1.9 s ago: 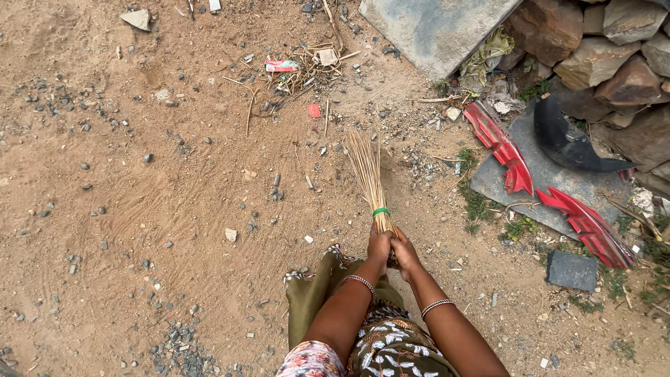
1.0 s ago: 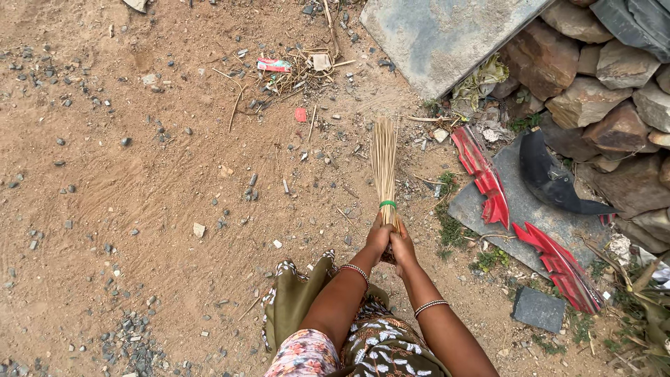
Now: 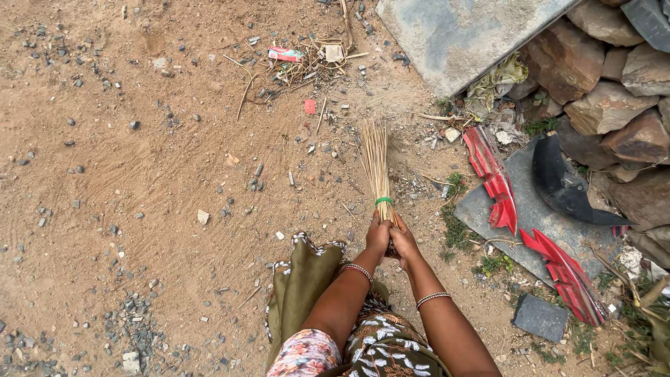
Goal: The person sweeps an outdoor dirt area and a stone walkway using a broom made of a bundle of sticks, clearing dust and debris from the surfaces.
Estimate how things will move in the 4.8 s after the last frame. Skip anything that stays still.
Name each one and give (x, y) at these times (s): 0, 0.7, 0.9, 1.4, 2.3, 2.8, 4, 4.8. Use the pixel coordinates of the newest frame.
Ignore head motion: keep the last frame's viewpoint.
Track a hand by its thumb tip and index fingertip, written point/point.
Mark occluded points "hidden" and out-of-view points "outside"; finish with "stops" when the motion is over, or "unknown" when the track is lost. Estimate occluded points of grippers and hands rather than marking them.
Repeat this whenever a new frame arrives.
stick broom with green band: (380, 186) (333, 177) (338, 196) (292, 177) (315, 179) (357, 147) (294, 186) (356, 178)
left hand: (389, 223)/(377, 208) (340, 218)/(329, 202) (330, 225)/(332, 212) (287, 219)/(285, 202) (304, 202)/(304, 191) (351, 178)/(347, 168) (331, 216)/(311, 211) (396, 198)/(373, 198)
right hand: (390, 230)/(396, 211) (340, 225)/(350, 207) (325, 231)/(339, 217) (285, 224)/(301, 210) (301, 208)/(319, 197) (348, 182)/(361, 174) (334, 222)/(331, 205) (398, 202)/(391, 189)

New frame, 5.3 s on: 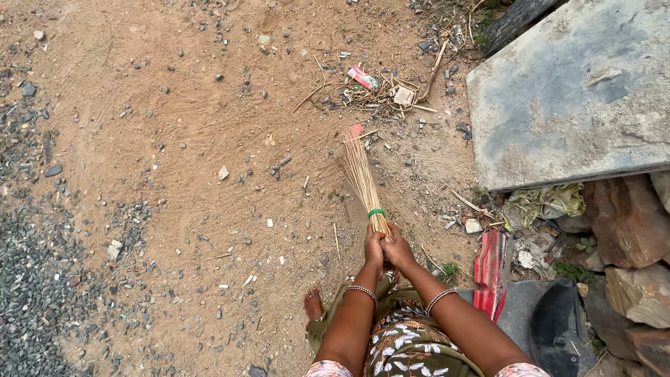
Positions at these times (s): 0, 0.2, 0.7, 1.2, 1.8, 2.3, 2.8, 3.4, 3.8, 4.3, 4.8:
stick broom with green band: (370, 197) (373, 203) (390, 177) (393, 185) (375, 184) (342, 154) (356, 134) (323, 134) (288, 135) (313, 107) (311, 92)
thin curved twig: (310, 96) (310, 96) (310, 96) (310, 96) (310, 96) (310, 96) (310, 96) (310, 96) (310, 96) (310, 96) (304, 30)
left hand: (381, 236)/(369, 224) (390, 236)/(375, 227) (400, 222)/(386, 208) (399, 219)/(389, 209) (389, 213)/(375, 205) (357, 187)/(343, 181) (349, 177)/(347, 165) (318, 166)/(316, 160) (300, 162)/(297, 158) (312, 153)/(310, 144) (319, 119)/(313, 118)
right hand: (382, 243)/(390, 224) (391, 244)/(396, 228) (398, 228)/(406, 210) (403, 229)/(410, 214) (388, 221)/(395, 208) (357, 193)/(365, 182) (346, 180)/(364, 170) (315, 169)/(330, 161) (302, 169)/(310, 161) (309, 158)/(324, 144) (318, 124)/(329, 118)

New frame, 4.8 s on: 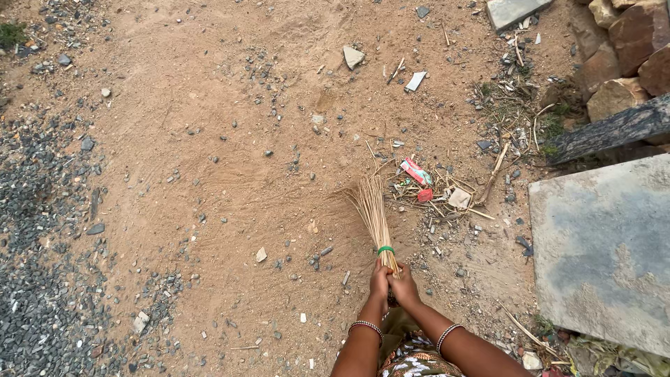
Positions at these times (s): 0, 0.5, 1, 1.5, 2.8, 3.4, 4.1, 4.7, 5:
stick broom with green band: (380, 232) (397, 95) (377, 13) outside outside outside outside outside outside
left hand: (389, 270)/(379, 257) (396, 175)/(385, 152) (362, 101)/(359, 70) (383, 17)/outside outside outside outside outside outside
right hand: (386, 275)/(397, 262) (396, 186)/(407, 169) (360, 109)/(378, 97) (382, 28)/(408, 5) outside outside outside outside outside

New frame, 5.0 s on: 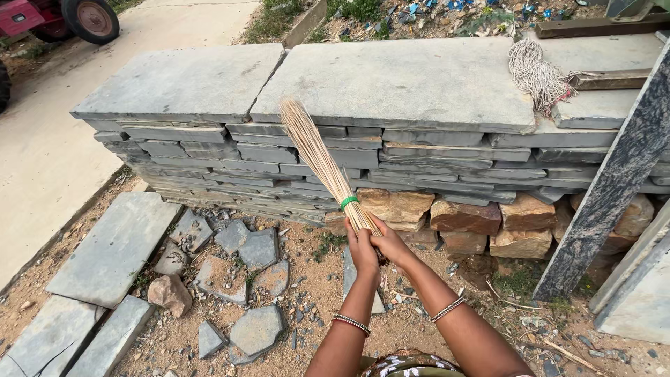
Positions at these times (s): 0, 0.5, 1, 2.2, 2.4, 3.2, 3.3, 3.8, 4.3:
stick broom with green band: (335, 180) (460, 163) (337, 131) (398, 84) (326, 103) (404, 129) (391, 133) (273, 158) (347, 166)
left hand: (364, 230)/(347, 218) (415, 216)/(422, 196) (343, 180)/(338, 171) (370, 159)/(370, 152) (342, 158)/(339, 154) (315, 199)/(321, 194) (312, 204)/(319, 200) (286, 201)/(279, 197) (324, 225)/(323, 209)
right hand: (367, 239)/(370, 213) (407, 219)/(431, 208) (345, 187)/(355, 170) (385, 124)/(395, 122) (338, 137)/(338, 142) (380, 173)/(380, 174) (365, 177)/(368, 181) (289, 215)/(297, 215) (311, 233)/(327, 229)

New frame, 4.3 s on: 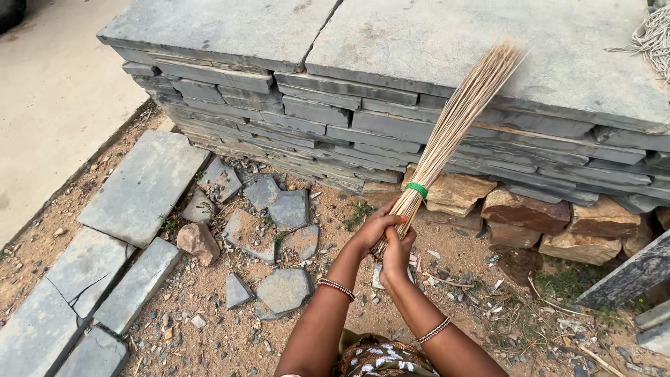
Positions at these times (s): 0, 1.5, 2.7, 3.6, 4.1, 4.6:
stick broom with green band: (440, 152) (207, 126) (188, 33) (82, 101) (75, 301) outside
left hand: (404, 220)/(397, 198) (214, 183)/(215, 171) (186, 79)/(180, 68) (114, 128)/(117, 129) (86, 294)/(121, 288) outside
right hand: (386, 227)/(400, 221) (227, 197)/(242, 186) (207, 60)/(208, 65) (113, 118)/(113, 109) (107, 282)/(99, 278) outside

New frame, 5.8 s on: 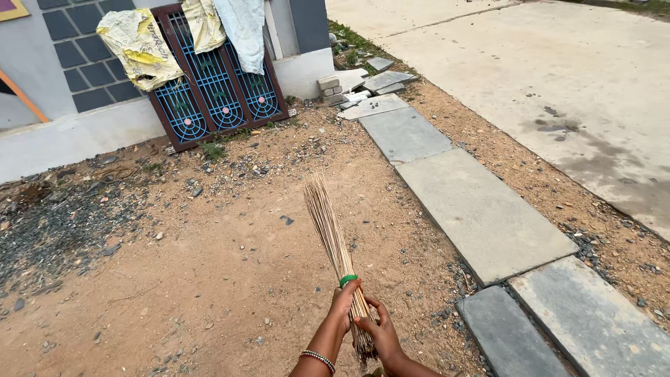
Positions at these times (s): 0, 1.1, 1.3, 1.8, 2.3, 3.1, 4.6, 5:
stick broom with green band: (341, 264) (543, 185) (585, 213) outside (608, 217) (572, 223) outside outside
left hand: (357, 281)/(352, 287) (511, 195)/(509, 210) (550, 218)/(548, 229) (590, 239)/(589, 249) (603, 226)/(593, 231) (564, 220)/(552, 229) outside outside
right hand: (358, 321)/(367, 302) (513, 205)/(522, 214) (560, 220)/(566, 236) (637, 276)/(631, 282) (607, 233)/(602, 239) (572, 219)/(564, 225) outside outside

